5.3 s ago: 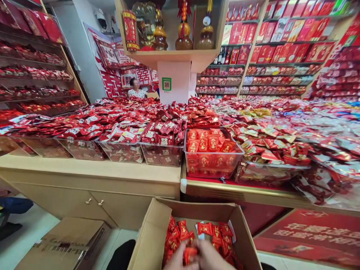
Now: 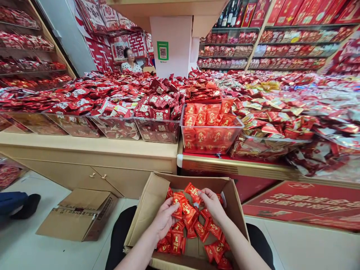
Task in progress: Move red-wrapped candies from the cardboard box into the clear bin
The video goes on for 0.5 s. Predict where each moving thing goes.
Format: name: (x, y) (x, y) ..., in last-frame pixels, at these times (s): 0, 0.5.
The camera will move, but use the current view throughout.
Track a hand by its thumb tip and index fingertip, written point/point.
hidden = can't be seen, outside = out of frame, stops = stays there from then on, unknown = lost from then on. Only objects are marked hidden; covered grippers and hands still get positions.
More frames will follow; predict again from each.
right hand: (198, 192)/(201, 198) (191, 204)/(195, 202)

